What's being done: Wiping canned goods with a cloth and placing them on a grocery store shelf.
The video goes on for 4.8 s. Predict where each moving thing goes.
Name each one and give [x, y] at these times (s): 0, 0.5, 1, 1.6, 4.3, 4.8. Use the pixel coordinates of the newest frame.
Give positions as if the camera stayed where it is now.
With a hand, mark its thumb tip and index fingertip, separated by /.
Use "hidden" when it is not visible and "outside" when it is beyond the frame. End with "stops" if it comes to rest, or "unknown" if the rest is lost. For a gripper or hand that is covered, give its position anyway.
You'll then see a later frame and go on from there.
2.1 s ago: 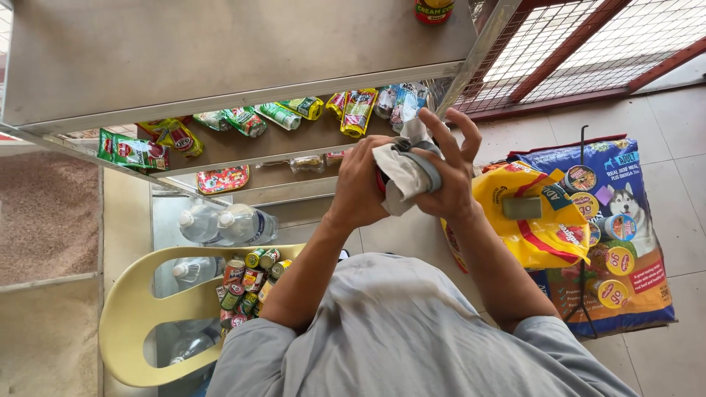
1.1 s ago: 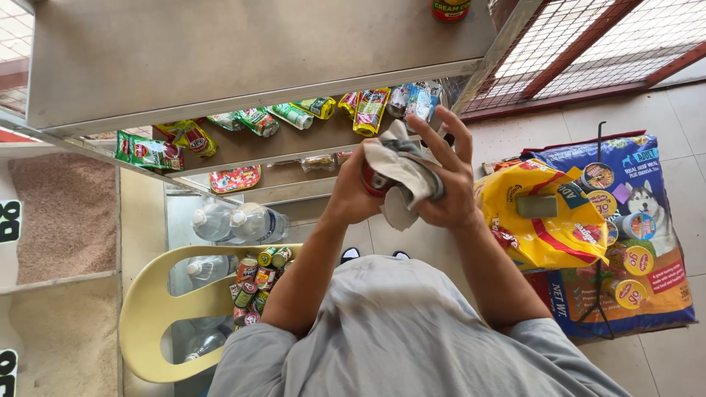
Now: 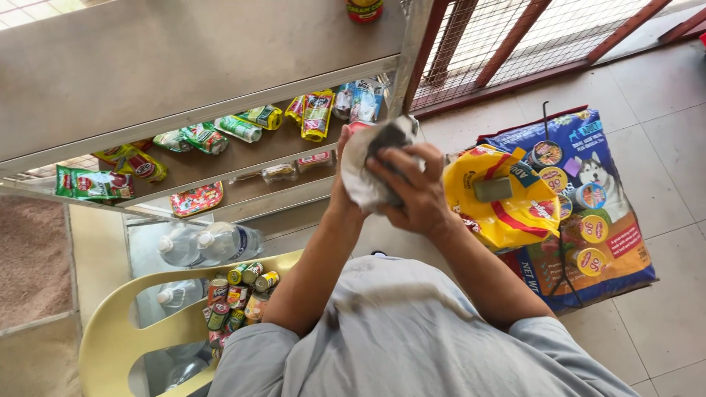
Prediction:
small red can: [356, 135] [421, 149] [406, 162] [357, 152] outside outside
grey and white cloth: [377, 161] [431, 189] [429, 197] [411, 190] hidden hidden
left hand: [341, 125]/[387, 132] [396, 132]/[429, 148] [372, 146]/[408, 154] [342, 136]/[351, 137] outside [294, 154]/[293, 153]
right hand: [374, 203]/[369, 161] [432, 219]/[421, 182] [433, 222]/[421, 188] [411, 191]/[407, 175] unknown

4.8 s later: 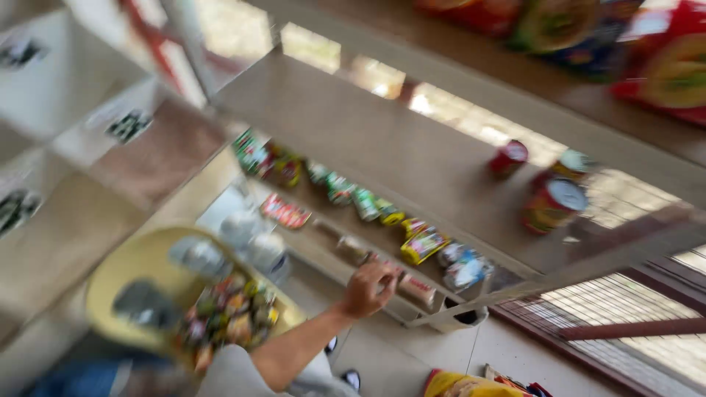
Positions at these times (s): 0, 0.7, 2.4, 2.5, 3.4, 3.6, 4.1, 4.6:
orange-labelled can: hidden [182, 244] [178, 233] [174, 239] [235, 299] [259, 295] [352, 379] hidden
grey and white cloth: hidden [368, 321] hidden outside [370, 357] [355, 331] [375, 377] [385, 395]
left hand: [393, 280]/[393, 278] [208, 342]/[206, 344] [182, 233]/[185, 240] [174, 245]/[190, 245] [242, 269]/[265, 293] [254, 257]/[293, 285] [368, 323]/[371, 359] [378, 350]/[394, 349]

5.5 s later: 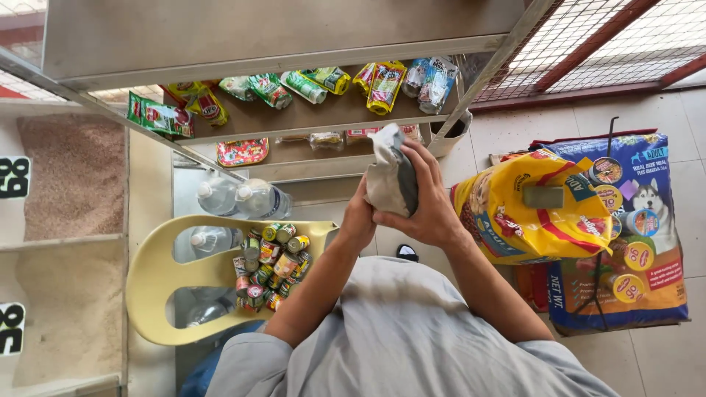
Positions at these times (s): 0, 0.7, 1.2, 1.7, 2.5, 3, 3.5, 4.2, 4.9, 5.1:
orange-labelled can: hidden hidden hidden hidden [467, 193] [451, 196] [439, 177] [409, 161] [412, 163] [434, 164]
grey and white cloth: [390, 172] [373, 198] [394, 177] [431, 181] [503, 153] [470, 152] [468, 141] [434, 150] [439, 148] [470, 123]
left hand: [366, 176]/[384, 167] [373, 190]/[390, 192] [372, 163]/[402, 174] [407, 158]/[431, 174] [452, 152]/[477, 170] [428, 163]/[451, 166] [425, 146]/[445, 147] [405, 121]/[436, 135] [413, 125]/[434, 135] [419, 128]/[441, 143]
right hand: [370, 221]/[400, 147] [357, 211]/[378, 166] [360, 211]/[412, 155] [398, 219]/[442, 154] [483, 180]/[515, 128] [458, 172]/[481, 129] [452, 167]/[473, 113] [410, 183]/[452, 111] [413, 193]/[447, 114] [453, 141]/[476, 115]

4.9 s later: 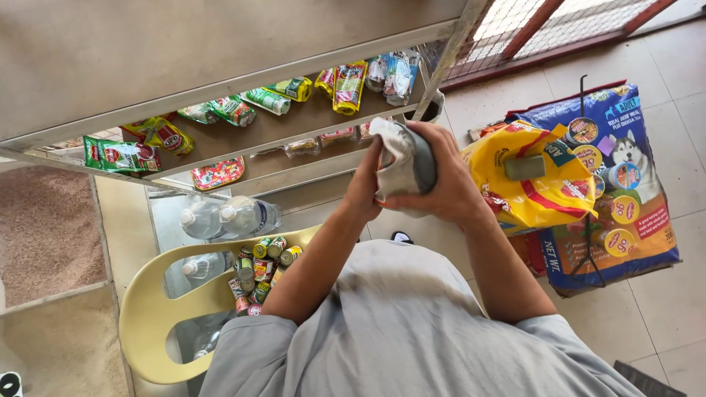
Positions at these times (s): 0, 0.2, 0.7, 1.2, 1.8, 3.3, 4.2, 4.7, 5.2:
orange-labelled can: [383, 174] [405, 171] hidden hidden [467, 189] [396, 173] [341, 186] [341, 187] [340, 177]
grey and white cloth: [404, 160] [432, 128] [428, 156] [459, 166] [499, 126] [425, 145] [347, 156] [344, 168] [359, 164]
left hand: [376, 137]/[400, 142] [383, 138]/[409, 149] [398, 140]/[413, 144] [432, 161]/[447, 161] [447, 163]/[454, 157] [374, 134]/[402, 142] [326, 125]/[354, 144] [331, 143]/[351, 151] [324, 141]/[353, 151]
right hand: [385, 208]/[405, 125] [418, 149]/[436, 119] [408, 203]/[433, 123] [443, 214]/[463, 133] [486, 142]/[508, 103] [436, 158]/[418, 135] [365, 166]/[347, 145] [362, 180]/[341, 157] [371, 171]/[356, 148]

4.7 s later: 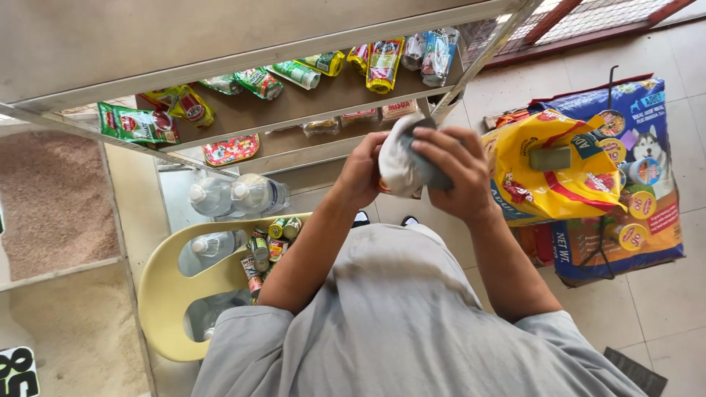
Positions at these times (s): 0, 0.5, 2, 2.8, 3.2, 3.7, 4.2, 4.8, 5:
orange-labelled can: [387, 174] [393, 165] [504, 177] [578, 175] [560, 174] hidden hidden [413, 148] [396, 148]
grey and white cloth: [411, 156] [426, 152] [566, 210] [674, 154] [584, 185] [531, 165] [489, 185] [438, 173] [478, 133]
left hand: [382, 127]/[400, 137] [381, 124]/[408, 137] [497, 156]/[494, 143] [591, 190]/[590, 146] [587, 176]/[577, 140] [546, 157]/[537, 123] [502, 151]/[508, 118] [435, 156]/[424, 117] [401, 166]/[403, 116]
right hand: [429, 169]/[410, 144] [438, 161]/[425, 135] [580, 229]/[564, 192] [643, 176]/[691, 125] [602, 202]/[588, 172] [548, 182]/[527, 156] [509, 201]/[482, 180] [454, 180]/[435, 162] [480, 150]/[480, 114]

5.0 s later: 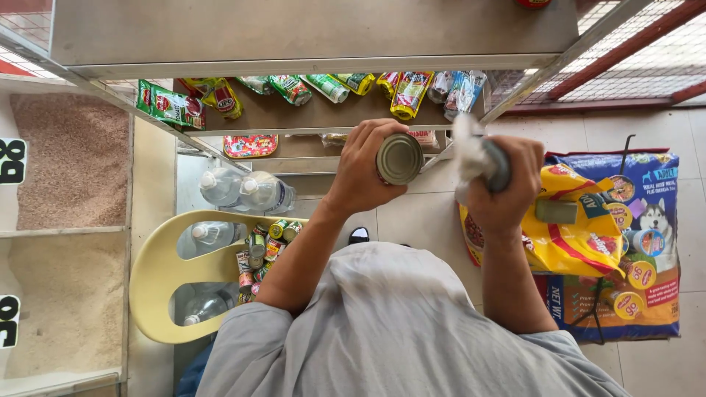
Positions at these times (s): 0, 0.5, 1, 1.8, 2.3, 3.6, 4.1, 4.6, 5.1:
orange-labelled can: [398, 159] [389, 154] [388, 161] [439, 172] [490, 183] hidden [510, 199] [439, 187] [396, 171]
grey and white cloth: [479, 158] [387, 195] [401, 192] [483, 177] [495, 218] [556, 220] [508, 235] [448, 241] [521, 191]
left hand: [401, 178]/[409, 129] [396, 162]/[398, 132] [403, 164]/[398, 128] [460, 178]/[457, 138] [504, 178]/[503, 149] [568, 214]/[566, 184] [528, 206]/[524, 173] [452, 188]/[450, 154] [417, 193]/[408, 146]
right hand: [479, 174]/[483, 139] [395, 213]/[379, 183] [416, 193]/[396, 171] [493, 197]/[491, 158] [501, 212]/[490, 187] [564, 240]/[551, 209] [510, 252]/[499, 219] [452, 252]/[436, 224] [535, 184]/[541, 172]

